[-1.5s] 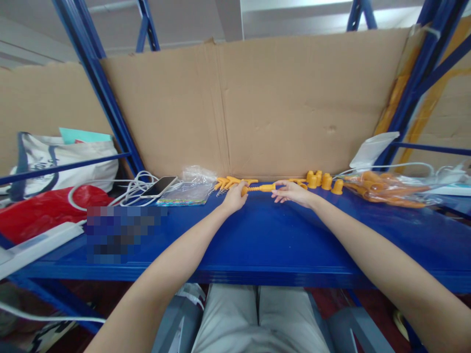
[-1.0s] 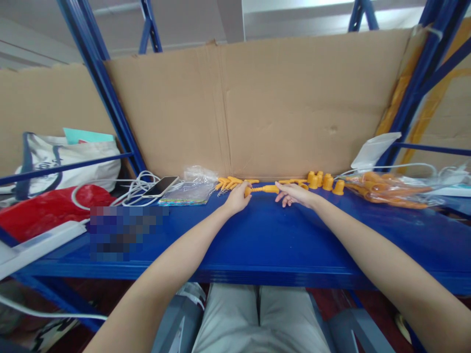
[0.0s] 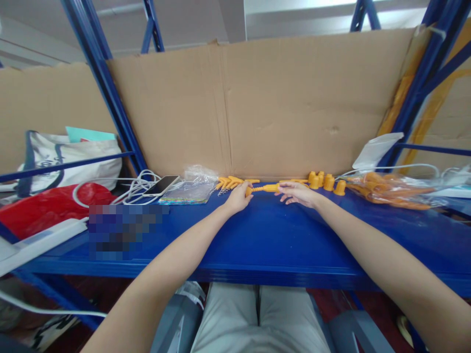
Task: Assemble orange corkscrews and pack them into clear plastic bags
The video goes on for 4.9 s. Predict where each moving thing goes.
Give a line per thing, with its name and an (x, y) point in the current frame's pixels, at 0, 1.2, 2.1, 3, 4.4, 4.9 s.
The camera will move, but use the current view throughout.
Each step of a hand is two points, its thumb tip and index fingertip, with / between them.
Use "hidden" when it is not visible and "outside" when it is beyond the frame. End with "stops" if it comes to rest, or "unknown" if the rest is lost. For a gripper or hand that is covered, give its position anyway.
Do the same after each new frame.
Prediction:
left hand: (250, 196)/(253, 189) (254, 197)/(256, 190) (256, 194)/(258, 189) (258, 192)/(257, 190) (263, 194)/(259, 195) (264, 194)/(260, 193)

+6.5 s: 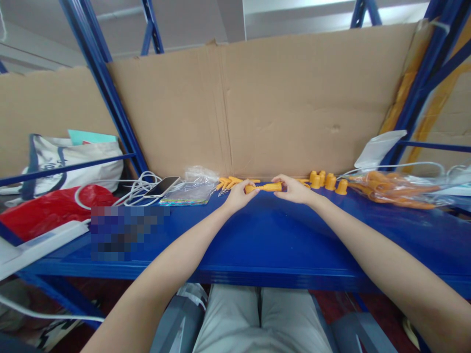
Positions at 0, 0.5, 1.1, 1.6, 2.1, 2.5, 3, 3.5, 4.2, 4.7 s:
orange corkscrew with sleeve: (266, 187) (289, 175) (282, 184) (283, 184) (283, 184) (281, 185) stops
orange T-handle corkscrew screw: (253, 181) (253, 181) (253, 181) (253, 181) (253, 181) (253, 184) (255, 190) (256, 193) (249, 197) (252, 197)
left hand: (258, 189)/(255, 189) (244, 190)/(243, 181) (244, 197)/(249, 190) (248, 198)/(251, 194) (252, 200)/(255, 196) (252, 197)/(258, 196) (256, 198)/(265, 200) (252, 201)/(259, 200) (247, 200)/(244, 194) (246, 197)/(245, 195)
right hand: (274, 192)/(270, 184) (289, 180)/(292, 174) (282, 190)/(285, 184) (283, 192)/(286, 188) (284, 191)/(284, 190) (285, 191)/(281, 189) (286, 191)/(281, 190) (291, 185)/(284, 184) (310, 183)/(303, 180) (301, 188)/(296, 183)

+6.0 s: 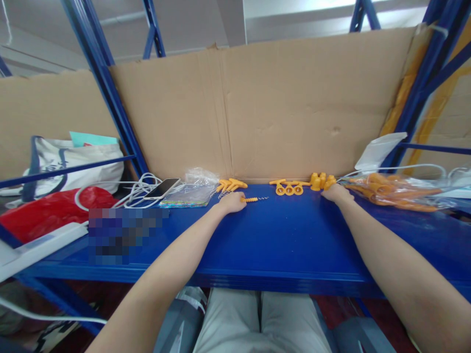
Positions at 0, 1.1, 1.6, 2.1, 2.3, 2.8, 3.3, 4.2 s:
orange T-handle corkscrew screw: (250, 200) (253, 193) stops
orange corkscrew sleeve: (336, 189) (281, 192) (278, 191) (274, 191) stops
left hand: (243, 202)/(244, 200) (246, 197)/(249, 192) (245, 197)/(248, 191) (250, 195)/(253, 191) stops
right hand: (319, 190)/(324, 186) (281, 197)/(277, 191) (279, 195)/(275, 190) (275, 195)/(269, 186) (274, 195)/(272, 185) (272, 194)/(275, 190) (275, 187)/(277, 194) (277, 194)/(275, 188)

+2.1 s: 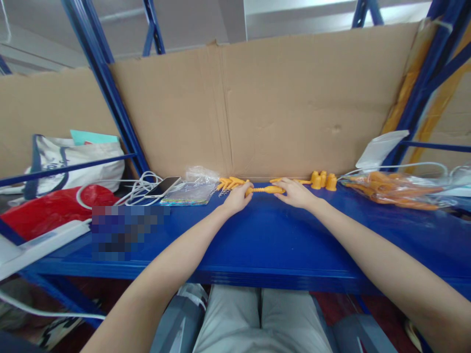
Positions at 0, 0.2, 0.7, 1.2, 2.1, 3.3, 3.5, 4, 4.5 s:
right hand: (275, 193)/(270, 185) (275, 193)/(272, 183) (273, 192)/(275, 188) (275, 185)/(277, 192) (277, 192)/(276, 186) (275, 181)/(278, 196) (274, 190)/(275, 190) (273, 182)/(278, 196) (274, 180)/(277, 191)

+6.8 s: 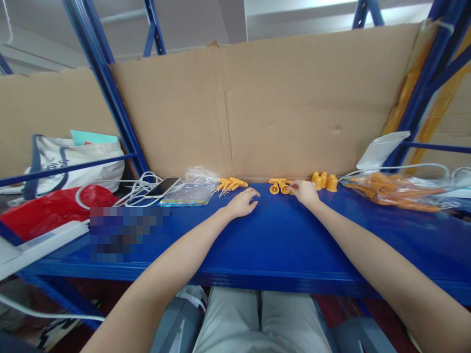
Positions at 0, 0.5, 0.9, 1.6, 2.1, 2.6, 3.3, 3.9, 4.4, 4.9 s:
orange T-handle corkscrew screw: (232, 185) (232, 185) (232, 185) (232, 185) (232, 185) (234, 184) (250, 198) (240, 195) (243, 187) (255, 199)
orange corkscrew sleeve: (332, 183) (331, 182) (330, 181) (330, 182) (327, 182) (325, 183) (324, 183) (323, 183) (322, 184) (309, 186)
left hand: (256, 203)/(260, 199) (244, 197)/(246, 190) (242, 196)/(240, 195) (234, 196)/(236, 188) (231, 195)/(233, 191) (239, 186)/(242, 187) (247, 199)/(250, 198) (232, 198)/(238, 194) (235, 194)/(242, 189) (249, 200)/(252, 198)
right hand: (288, 186)/(288, 188) (312, 174)/(306, 174) (324, 184)/(325, 177) (326, 183)/(327, 178) (328, 181)/(325, 178) (324, 183)/(323, 178) (319, 184)/(321, 178) stops

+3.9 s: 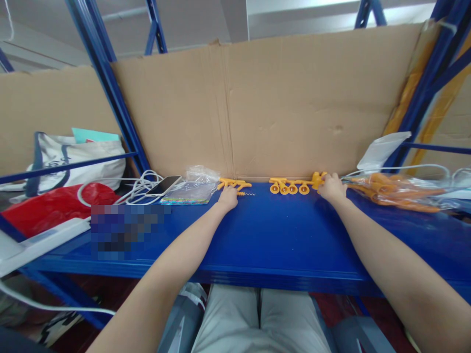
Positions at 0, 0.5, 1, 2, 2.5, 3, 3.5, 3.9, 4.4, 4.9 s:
orange T-handle corkscrew screw: (240, 194) (243, 187) (255, 199) (253, 194) (254, 195) (256, 191) stops
orange corkscrew sleeve: (323, 182) (322, 183) (308, 185) (280, 190) (282, 190) (274, 192) stops
left hand: (233, 197)/(238, 193) (235, 193)/(242, 188) (250, 199)/(252, 197) (248, 197)/(248, 196) (249, 197)/(249, 194) (250, 193)/(253, 189) stops

